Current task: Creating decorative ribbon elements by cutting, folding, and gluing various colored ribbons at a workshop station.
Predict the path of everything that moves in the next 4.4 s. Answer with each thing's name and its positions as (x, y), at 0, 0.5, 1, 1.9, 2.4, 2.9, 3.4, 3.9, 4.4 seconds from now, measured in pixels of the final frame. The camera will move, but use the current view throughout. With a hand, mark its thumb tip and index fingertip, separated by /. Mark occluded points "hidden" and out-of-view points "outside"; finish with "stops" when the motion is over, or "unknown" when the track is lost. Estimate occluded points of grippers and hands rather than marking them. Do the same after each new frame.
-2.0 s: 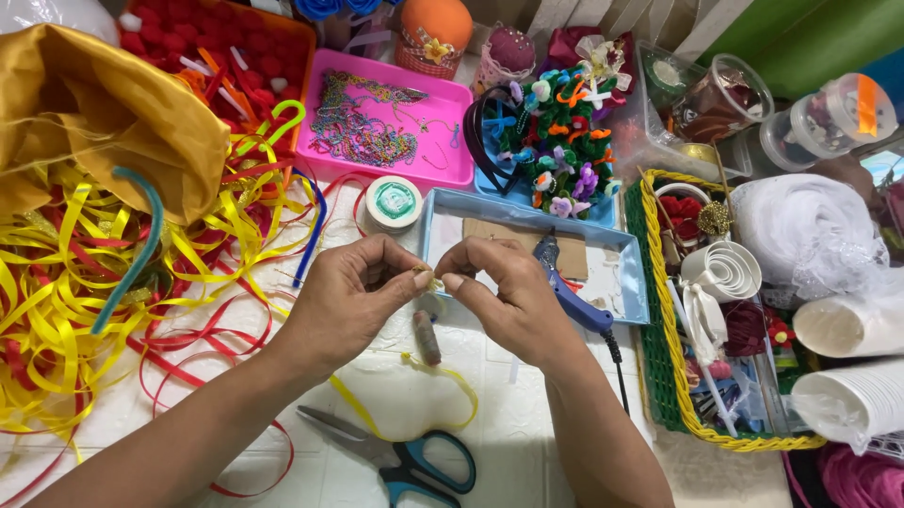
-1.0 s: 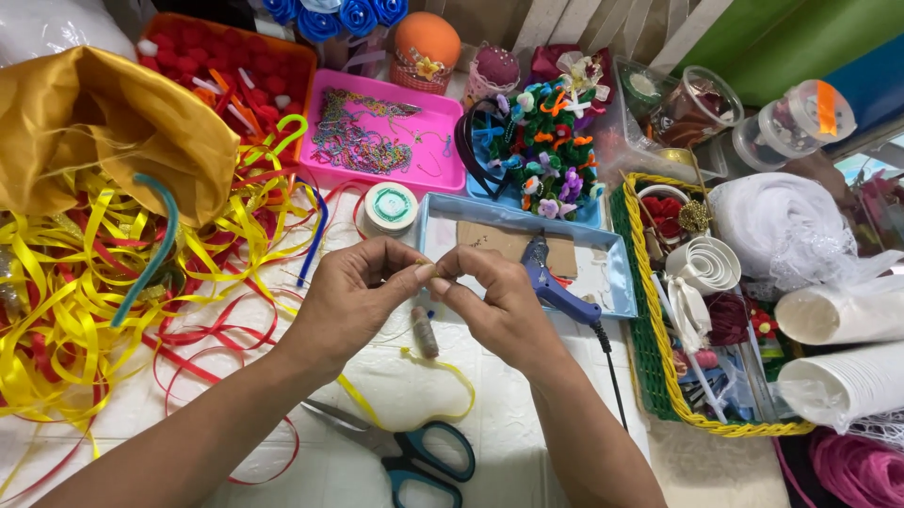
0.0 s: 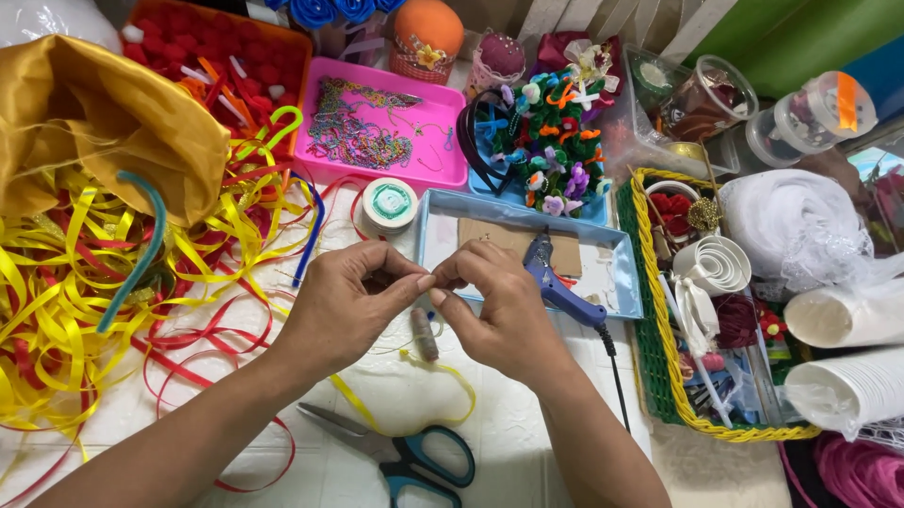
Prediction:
small gold ribbon bow: (429, 281) (434, 281) (453, 258) (429, 271) (426, 266) (426, 266) (419, 269) (420, 274) (421, 262)
left hand: (421, 280)/(423, 278) (424, 280)/(427, 276) (446, 301)/(475, 312) (424, 264)/(424, 244) (415, 265)/(411, 224) (420, 269)/(398, 219) (415, 261)/(395, 220) (417, 262)/(399, 222) (428, 266)/(435, 262)
right hand: (433, 289)/(435, 290) (434, 288)/(436, 292) (456, 270)/(461, 277) (431, 280)/(433, 284) (433, 271)/(437, 279) (429, 269)/(431, 276) (424, 272)/(425, 277) (425, 277)/(413, 289) (426, 277)/(414, 288)

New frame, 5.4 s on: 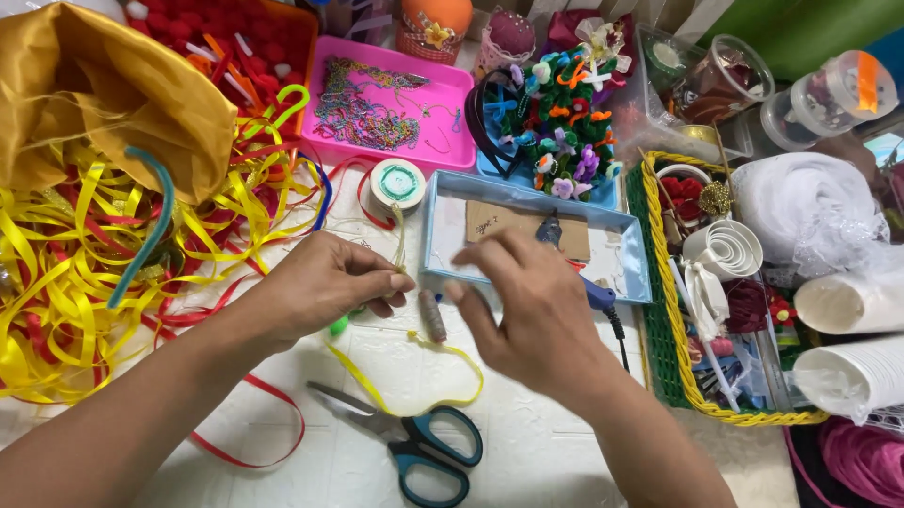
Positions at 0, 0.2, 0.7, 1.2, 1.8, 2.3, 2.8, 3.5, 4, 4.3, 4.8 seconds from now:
small gold ribbon bow: (398, 271) (394, 273) (386, 266) (374, 251) (402, 309) (406, 318) (406, 318) (409, 312) (412, 317) (415, 304) (407, 250)
blue and black scissors: (401, 436) (394, 430) (400, 438) (476, 351) (461, 354) (461, 354) (461, 351) (456, 357) (451, 365) (460, 351) (475, 340)
left hand: (403, 285)/(411, 284) (402, 284)/(406, 291) (390, 278)/(400, 284) (381, 262)/(386, 269) (395, 317)/(415, 329) (394, 328)/(418, 339) (399, 329)/(402, 346) (409, 324)/(419, 337) (409, 327)/(412, 343) (414, 310)/(427, 323) (410, 263)/(426, 259)
right hand: (456, 285)/(450, 259) (409, 466)/(439, 435) (446, 440)/(451, 431) (522, 384)/(510, 361) (472, 392)/(468, 385) (479, 389)/(480, 386) (475, 390)/(488, 388) (468, 395)/(480, 395) (453, 400)/(473, 404) (467, 388)/(465, 390) (476, 393)/(479, 371)

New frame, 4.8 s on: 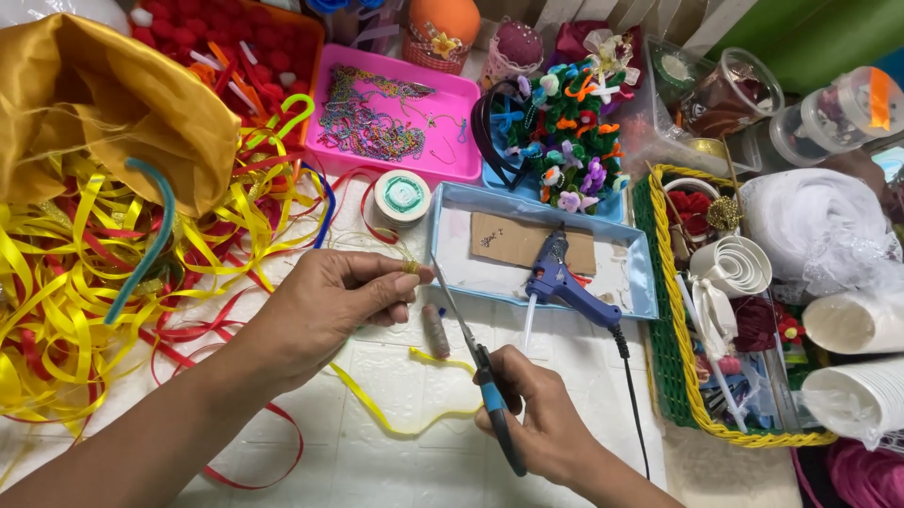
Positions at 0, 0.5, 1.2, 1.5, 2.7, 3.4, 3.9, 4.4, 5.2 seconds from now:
small gold ribbon bow: (411, 267) (408, 259) (407, 262) (409, 264) (366, 219) (397, 251) (388, 251) (428, 333) (439, 352)
blue and black scissors: (479, 360) (477, 367) (477, 368) (477, 368) (425, 423) (410, 428) stops
grey thread spool: (435, 332) (435, 332) (435, 332) (435, 332) (435, 332) (435, 332) (446, 304) (440, 256) (438, 245)
left hand: (414, 281)/(430, 276) (410, 275)/(425, 282) (412, 277)/(427, 257) (414, 279)/(430, 262) (376, 234)/(390, 223) (398, 266)/(414, 253) (393, 260)/(406, 259) (429, 338)/(447, 344) (380, 292)/(402, 294)
right hand: (479, 413)/(482, 390) (471, 405)/(496, 401) (472, 409)/(497, 407) (466, 410)/(495, 408) (458, 450)/(464, 419) (454, 373)/(452, 360) (446, 326)/(441, 304) (454, 274)/(440, 242) (460, 262)/(432, 219)

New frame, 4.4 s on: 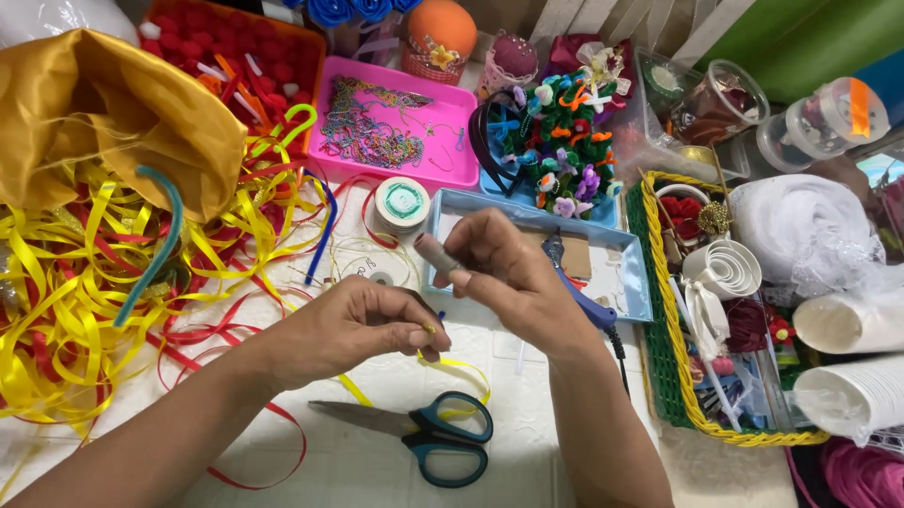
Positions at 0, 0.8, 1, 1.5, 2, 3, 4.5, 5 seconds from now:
small gold ribbon bow: (428, 332) (439, 349) (443, 354) (414, 314) (417, 309) (423, 299) hidden hidden
grey thread spool: (439, 257) (438, 246) (442, 239) (478, 235) (478, 241) (493, 218) (405, 263) (405, 263)
left hand: (429, 336)/(446, 343) (381, 292)/(403, 295) (444, 354)/(460, 361) (411, 315)/(426, 322) (446, 351)/(455, 359) (414, 289)/(422, 294) unknown
right hand: (453, 274)/(439, 244) (458, 262)/(431, 221) (463, 255)/(433, 204) (500, 242)/(468, 214) (490, 243)/(463, 216) (511, 228)/(484, 197) outside/(326, 507) (449, 309)/(435, 341)

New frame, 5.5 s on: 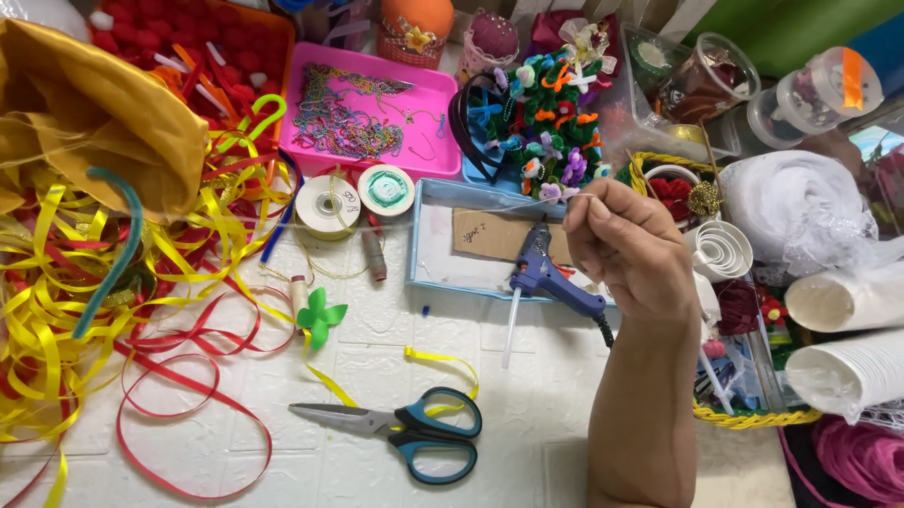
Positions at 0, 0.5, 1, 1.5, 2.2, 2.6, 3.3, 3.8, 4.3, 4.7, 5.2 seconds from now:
small gold ribbon bow: hidden (247, 379) hidden hidden hidden (405, 244) (393, 239) (390, 241) (424, 256) (420, 271) (416, 271)
left hand: (61, 357)/(106, 369) (170, 408)/(213, 336) (417, 281)/(447, 258) (416, 297)/(442, 221) (384, 221)/(391, 217) (388, 230)/(401, 222) (387, 239)/(397, 213) (378, 245)/(393, 216) (418, 270)/(419, 219) (425, 285)/(427, 210) (428, 298)/(434, 211)
right hand: (599, 207)/(565, 222) (569, 219)/(490, 247) (541, 264)/(435, 306) (538, 264)/(433, 301) (450, 369)/(429, 302) (414, 245)/(413, 255) (466, 218)/(460, 234) (465, 251)/(460, 248) (438, 258)/(420, 237) (428, 268)/(401, 245) (422, 275)/(400, 266)

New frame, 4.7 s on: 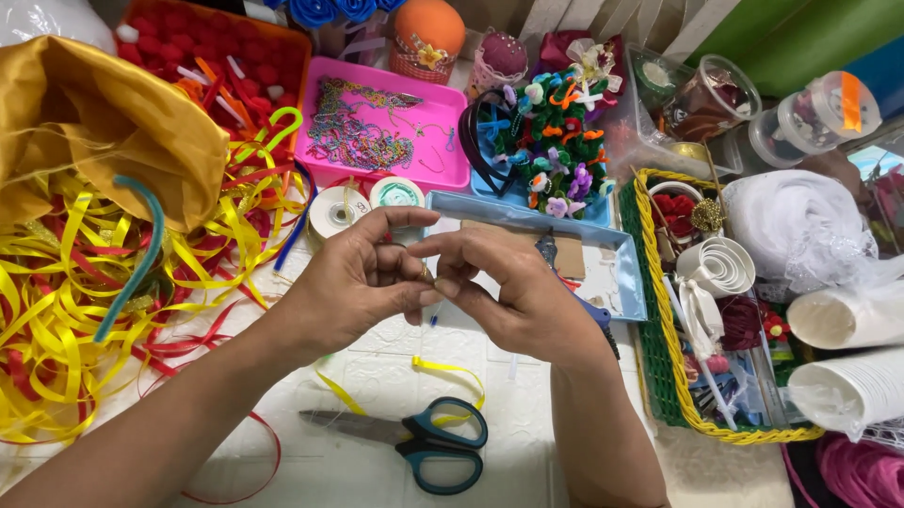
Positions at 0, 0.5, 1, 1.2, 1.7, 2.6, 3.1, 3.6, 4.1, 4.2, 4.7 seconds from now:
small gold ribbon bow: (431, 284) (426, 284) (433, 276) (428, 264) (410, 251) (363, 203) (410, 254) (410, 251) (401, 250) (404, 253) (404, 257)
grey thread spool: hidden hidden hidden hidden hidden (396, 254) (426, 264) (422, 269) (411, 279) stops
left hand: (435, 297)/(437, 224) (437, 309)/(444, 225) (418, 268)/(429, 251) (418, 275)/(423, 257) (405, 256)/(410, 246) (360, 216)/(364, 207) (419, 268)/(419, 263) (404, 262)/(407, 252) (395, 262)/(403, 251) (397, 265)/(402, 256) (393, 271)/(400, 257)
right hand: (439, 281)/(415, 258) (433, 288)/(412, 279) (443, 260)/(433, 260) (434, 254)/(428, 253) (421, 240)/(410, 242) (390, 278)/(390, 266) (439, 272)/(428, 245) (425, 267)/(421, 259) (439, 259)/(434, 264) (427, 270)/(418, 272) (438, 267)/(432, 273)

